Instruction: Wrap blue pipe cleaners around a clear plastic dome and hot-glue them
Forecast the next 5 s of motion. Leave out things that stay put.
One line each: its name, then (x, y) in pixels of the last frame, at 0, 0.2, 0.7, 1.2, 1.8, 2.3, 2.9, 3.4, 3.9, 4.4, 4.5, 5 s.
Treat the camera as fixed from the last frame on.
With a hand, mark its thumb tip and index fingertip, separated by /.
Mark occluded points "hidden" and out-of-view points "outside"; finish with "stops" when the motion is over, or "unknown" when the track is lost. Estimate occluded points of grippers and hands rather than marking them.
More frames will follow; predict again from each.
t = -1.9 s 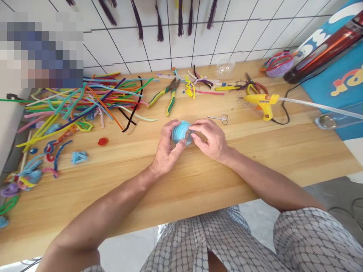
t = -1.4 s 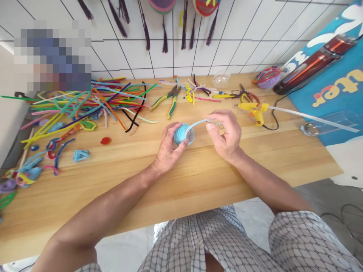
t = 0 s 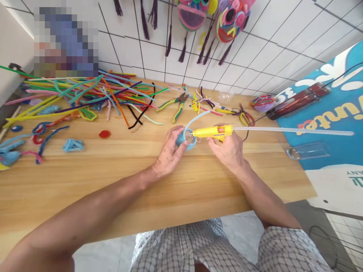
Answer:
yellow hot glue gun: (215, 133) (215, 131) (209, 132) (210, 132) (211, 132) (211, 132) (211, 132) (212, 132) (212, 132) (212, 132) (212, 132) (258, 118)
right hand: (210, 137)/(213, 127) (212, 138)/(212, 127) (209, 139)/(207, 128) (211, 139)/(209, 127) (212, 140)/(209, 130) (212, 139)/(209, 131) (212, 139)/(210, 131) (213, 139)/(210, 129) (212, 139)/(210, 131) (212, 140)/(210, 130) (212, 140)/(210, 130) (246, 126)/(248, 121)

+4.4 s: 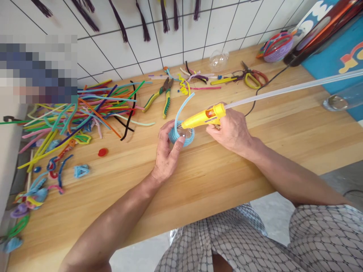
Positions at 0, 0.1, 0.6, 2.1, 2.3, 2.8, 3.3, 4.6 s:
yellow hot glue gun: (206, 116) (207, 116) (267, 75) (243, 104) stops
left hand: (183, 140)/(178, 123) (183, 140)/(177, 123) (184, 140)/(176, 123) (191, 142)/(186, 126) stops
right hand: (212, 123)/(206, 113) (212, 123)/(207, 113) (253, 91)/(254, 82) (183, 127)/(191, 125) (183, 128)/(192, 126) stops

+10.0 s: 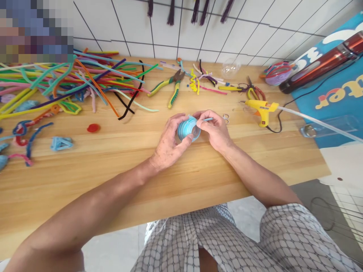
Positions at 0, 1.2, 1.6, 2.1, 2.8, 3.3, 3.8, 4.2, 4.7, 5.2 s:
yellow hot glue gun: (263, 109) (260, 108) (239, 101) (221, 116) stops
right hand: (195, 123)/(199, 123) (256, 118)/(260, 113) (225, 111)/(233, 103) (215, 123)/(216, 112) (216, 126)/(215, 116) stops

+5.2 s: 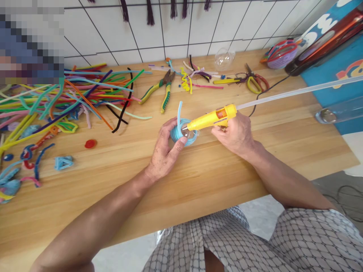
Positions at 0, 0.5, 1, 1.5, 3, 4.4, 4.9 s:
yellow hot glue gun: (215, 117) (215, 118) (217, 117) (246, 83) (235, 94) stops
right hand: (216, 125)/(213, 115) (216, 125)/(213, 115) (217, 124)/(214, 117) (237, 96)/(235, 87) (179, 123)/(185, 121) (185, 123)/(192, 122) (186, 125)/(192, 124)

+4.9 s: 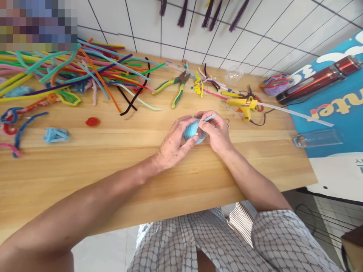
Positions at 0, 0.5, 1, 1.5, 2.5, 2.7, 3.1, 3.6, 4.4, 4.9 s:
left hand: (198, 139)/(198, 122) (198, 140)/(198, 122) (195, 136)/(195, 118) (196, 137)/(196, 119) (195, 136)/(190, 118) (194, 135)/(189, 117) (195, 136)/(190, 116) (198, 137)/(189, 115) (199, 136)/(188, 120) (198, 140)/(188, 117)

